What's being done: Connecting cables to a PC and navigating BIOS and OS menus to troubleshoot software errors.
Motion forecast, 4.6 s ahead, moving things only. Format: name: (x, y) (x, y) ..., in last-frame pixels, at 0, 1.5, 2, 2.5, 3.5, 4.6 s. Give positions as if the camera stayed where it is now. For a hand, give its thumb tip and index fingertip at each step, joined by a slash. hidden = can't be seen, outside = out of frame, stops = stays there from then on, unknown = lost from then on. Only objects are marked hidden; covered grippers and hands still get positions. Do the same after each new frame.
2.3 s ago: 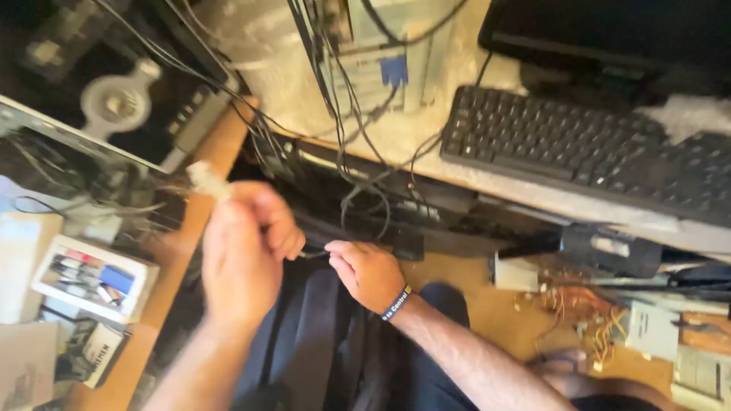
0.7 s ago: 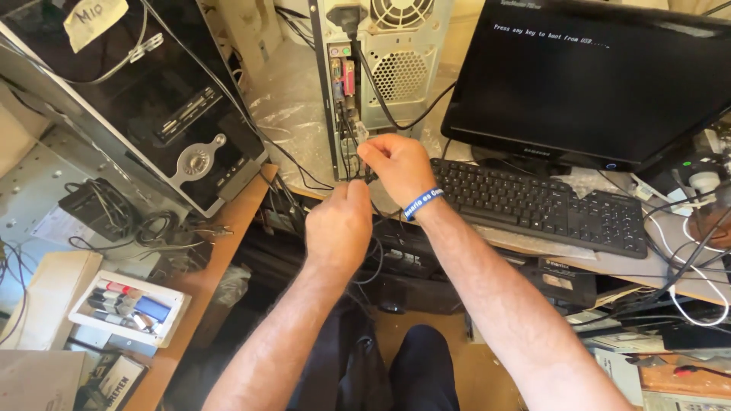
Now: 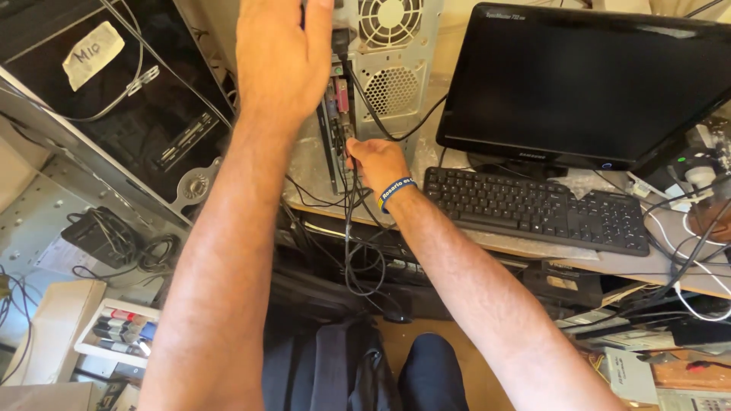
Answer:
right hand: (348, 140)/(349, 154) (365, 199)/(366, 176) (598, 407)/(595, 395) (614, 410)/(617, 408) outside outside

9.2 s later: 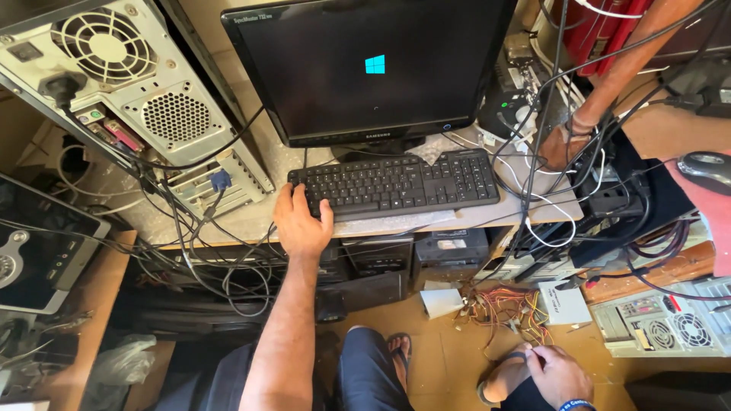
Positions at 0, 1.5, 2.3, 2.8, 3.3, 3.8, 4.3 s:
left hand: (323, 202)/(301, 185) (323, 202)/(301, 186) (324, 202)/(302, 186) (323, 202)/(301, 185) (323, 202)/(301, 185) (323, 201)/(301, 185) (323, 231)/(299, 207)

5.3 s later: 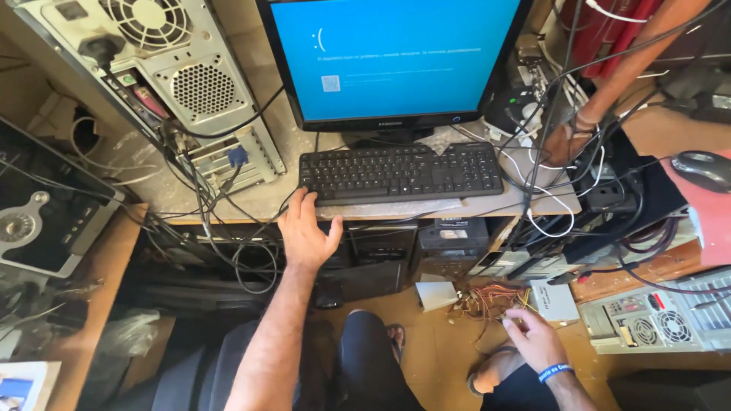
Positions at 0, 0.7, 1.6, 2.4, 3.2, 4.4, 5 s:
left hand: (339, 218)/(316, 194) (348, 219)/(330, 197) stops
right hand: (508, 322)/(505, 314) (486, 225)/(496, 202) (475, 217)/(485, 185) stops

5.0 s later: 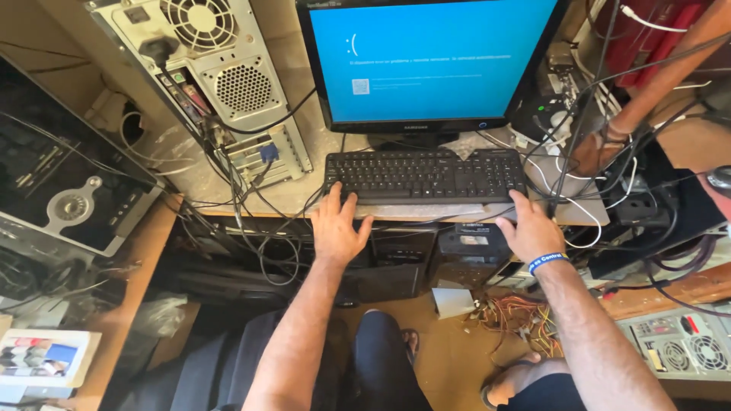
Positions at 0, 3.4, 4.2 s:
left hand: (371, 220)/(354, 196) (403, 202)/(385, 176) (361, 179)/(337, 163)

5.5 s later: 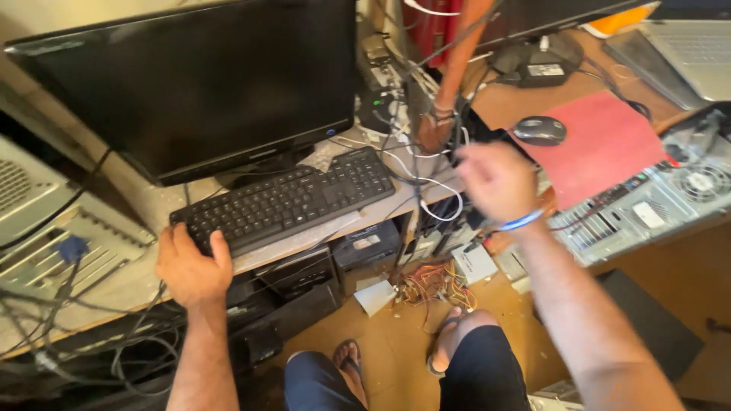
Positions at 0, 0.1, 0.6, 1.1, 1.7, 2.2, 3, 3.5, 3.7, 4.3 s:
black and grey computer mouse: (539, 130) (539, 130) (543, 127) (541, 130) (541, 129) (541, 130) (541, 130) (541, 130) (542, 131) (520, 109)
right hand: (457, 164)/(456, 152) (514, 127)/(514, 117) (525, 135)/(529, 111) (532, 141)/(528, 117) (534, 140)/(528, 114) (534, 141)/(528, 114) (533, 140)/(530, 113) (532, 143)/(529, 116) (533, 143)/(530, 116) (506, 117)/(511, 88)

